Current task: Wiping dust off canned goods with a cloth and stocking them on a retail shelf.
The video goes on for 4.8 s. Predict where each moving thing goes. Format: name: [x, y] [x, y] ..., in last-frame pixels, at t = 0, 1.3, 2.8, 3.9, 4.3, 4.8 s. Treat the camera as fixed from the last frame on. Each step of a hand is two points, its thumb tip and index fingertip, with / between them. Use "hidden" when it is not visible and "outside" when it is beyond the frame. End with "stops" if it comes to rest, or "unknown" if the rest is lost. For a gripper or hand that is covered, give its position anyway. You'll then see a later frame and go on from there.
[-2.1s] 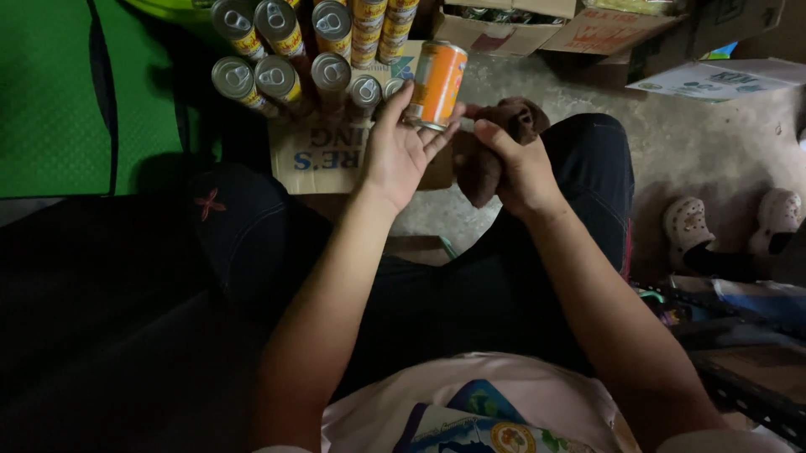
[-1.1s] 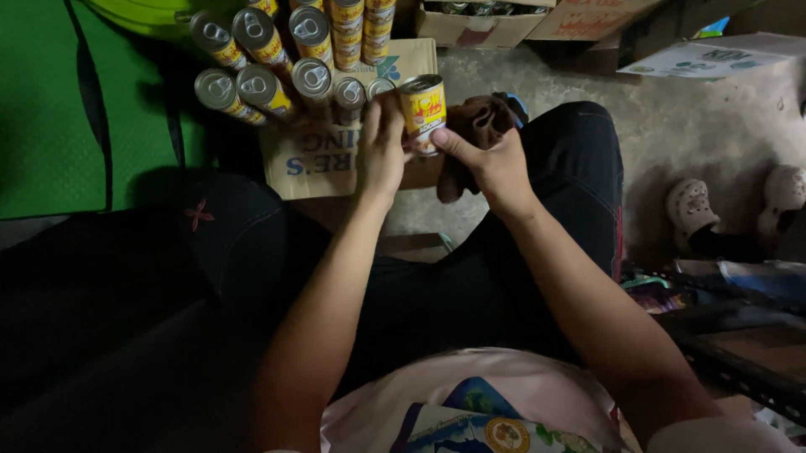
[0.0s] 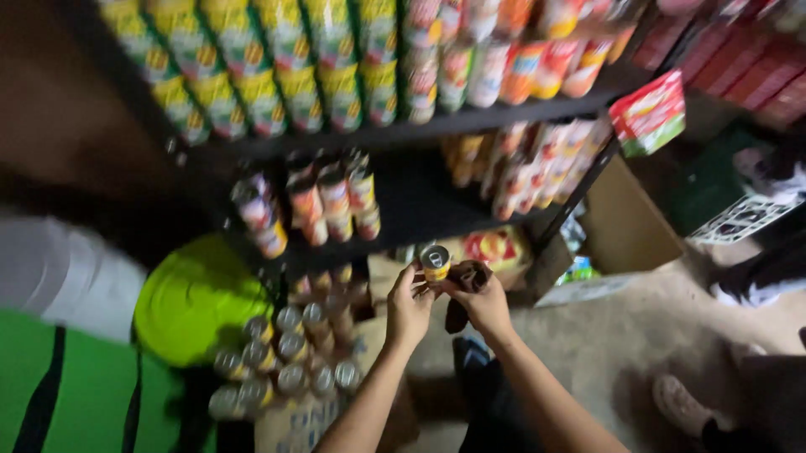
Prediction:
brown cloth: [466, 284] [451, 277] [489, 162] [475, 226] [434, 295] [411, 329]
yellow and orange can: [435, 264] [433, 193] hidden [445, 157] hidden hidden
left hand: [436, 289]/[419, 258] [415, 264]/[408, 237] [464, 153]/[461, 148] [458, 155]/[449, 154] [413, 287]/[421, 277] [366, 378]/[364, 363]
right hand: [434, 287]/[451, 270] [433, 266]/[447, 260] [466, 160]/[482, 147] [459, 209]/[474, 206] [438, 258]/[439, 275] [403, 320]/[418, 301]

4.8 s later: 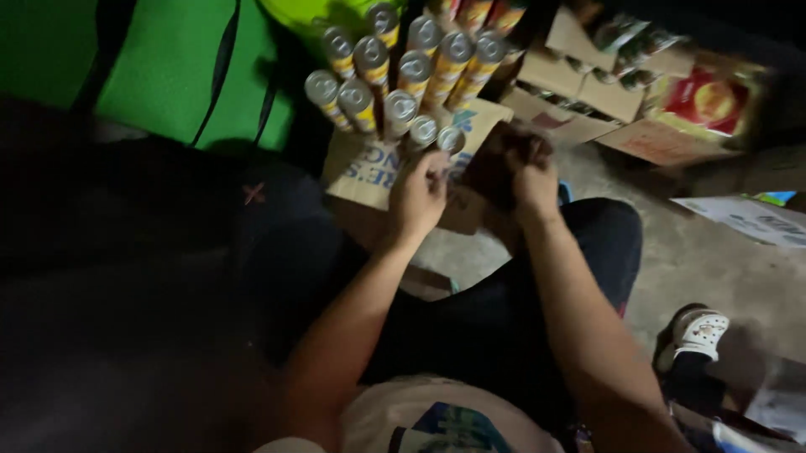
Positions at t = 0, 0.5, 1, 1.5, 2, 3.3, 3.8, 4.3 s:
brown cloth: [504, 161] [509, 153] [500, 145] [487, 143] [477, 107] [433, 140] stops
yellow and orange can: [487, 54] [491, 45] [495, 36] [466, 138] [453, 134] [446, 110] [438, 113] [438, 106]
left hand: [438, 173]/[445, 157] [472, 69]/[495, 26] [483, 68]/[500, 21] [478, 119]/[462, 126] [442, 125]/[459, 123] [441, 127]/[446, 116] [419, 121]/[440, 111] [458, 140]/[449, 119]
right hand: [505, 146]/[532, 139] [523, 145]/[531, 132] [515, 143]/[516, 136] [490, 142]/[481, 142] [454, 133]/[479, 88] [416, 170]/[431, 110] [416, 176]/[434, 113] [417, 169]/[431, 111]

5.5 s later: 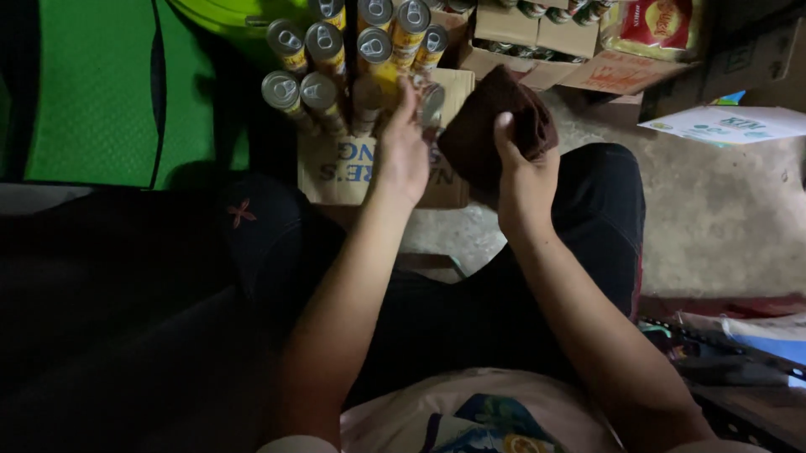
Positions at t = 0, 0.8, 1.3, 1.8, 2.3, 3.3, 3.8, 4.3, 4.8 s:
brown cloth: [494, 126] [475, 140] [482, 131] [506, 137] [462, 151] [475, 125] [467, 115] [509, 136] [511, 155]
yellow and orange can: [405, 94] [428, 91] [427, 95] [434, 101] [416, 117] [426, 110] [428, 114] [441, 95] [492, 118]
left hand: [404, 91]/[426, 76] [414, 104]/[433, 92] [421, 103]/[427, 96] [458, 127]/[440, 71] [448, 134]/[445, 77] [430, 123]/[443, 70] [447, 121]/[447, 83] [462, 117]/[433, 62] [463, 148]/[449, 95]
right hand: [502, 122]/[513, 97] [473, 156]/[459, 123] [477, 140]/[469, 106] [482, 133]/[500, 101] [463, 169]/[447, 121] [466, 130]/[472, 107] [472, 124]/[461, 90] [539, 110]/[526, 97] [507, 137]/[501, 140]

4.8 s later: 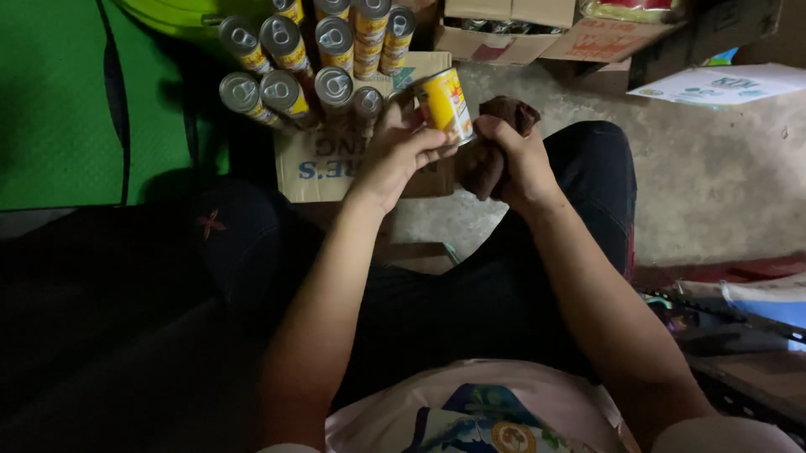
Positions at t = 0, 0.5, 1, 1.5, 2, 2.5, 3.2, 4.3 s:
brown cloth: [494, 142] [491, 146] [517, 117] outside outside [454, 59] [421, 41] [484, 98]
yellow and orange can: [445, 108] [459, 117] [514, 68] outside outside outside outside hidden
yellow and orange can: [398, 31] [398, 31] [398, 31] [398, 31] [398, 31] [398, 31] hidden [431, 124]
left hand: [443, 140]/[426, 86] [450, 142]/[435, 99] [467, 119]/[455, 82] outside outside [431, 83]/[420, 50] [412, 98]/[390, 78] [424, 107]/[438, 113]
right hand: [487, 123]/[482, 128] [466, 148]/[471, 139] [480, 121]/[500, 107] outside outside [434, 66]/[443, 44] [386, 51]/[412, 29] [482, 100]/[487, 56]

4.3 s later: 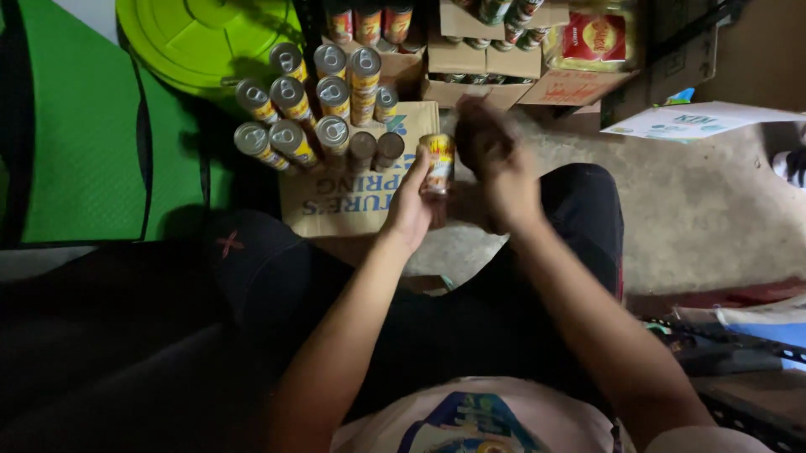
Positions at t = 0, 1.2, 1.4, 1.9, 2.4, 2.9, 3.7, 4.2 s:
brown cloth: [481, 138] [409, 188] [433, 132] [434, 114] [430, 125] [436, 124] [447, 184] [449, 175]
yellow and orange can: [436, 164] [394, 149] [412, 162] [421, 160] [415, 160] [413, 149] [386, 138] [395, 137]
left hand: [427, 148]/[438, 151] [385, 143]/[405, 133] [406, 154]/[429, 151] [411, 133]/[427, 141] [402, 131]/[420, 140] [396, 134]/[424, 129] [358, 118]/[379, 121] [394, 134]/[409, 136]
right hand: [480, 140]/[481, 103] [423, 217]/[402, 165] [436, 166]/[430, 107] [436, 157]/[430, 92] [433, 170]/[426, 104] [439, 166]/[438, 100] [464, 187]/[459, 161] [450, 191]/[419, 163]

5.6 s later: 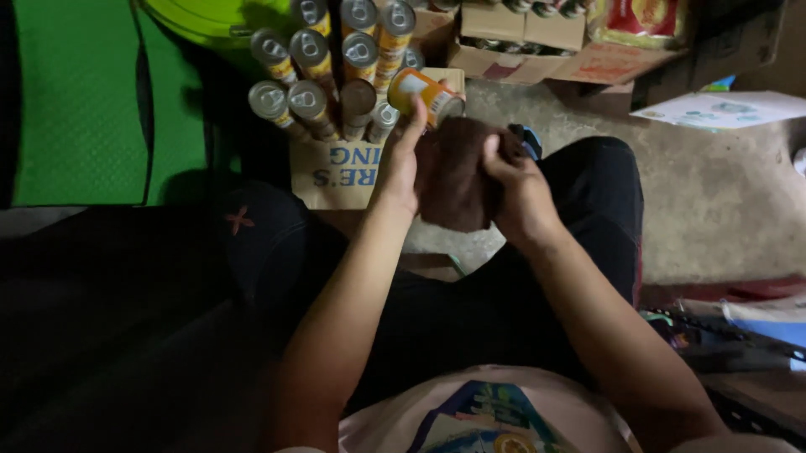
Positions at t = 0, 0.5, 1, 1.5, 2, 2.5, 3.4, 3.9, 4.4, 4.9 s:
brown cloth: [461, 171] [505, 140] [472, 139] [467, 142] [464, 167] [475, 130] [506, 170] [503, 181] [510, 184] [554, 161]
yellow and orange can: [426, 99] [447, 121] [445, 133] [441, 138] [439, 129] [445, 130] [441, 128] [473, 134] [482, 133] [522, 109]
left hand: [422, 92]/[428, 87] [465, 151]/[460, 93] [443, 160]/[454, 108] [442, 161]/[451, 113] [435, 128]/[447, 100] [448, 153]/[457, 106] [465, 154]/[437, 102] [458, 141]/[449, 110] [475, 151]/[457, 113] [509, 141]/[501, 92]
right hand: [485, 135]/[478, 137] [491, 143]/[495, 110] [468, 148]/[469, 127] [462, 162]/[459, 125] [447, 161]/[455, 151] [475, 136]/[480, 121] [510, 148]/[492, 130] [481, 148]/[487, 132] [482, 158]/[494, 139] [525, 131]/[541, 108]

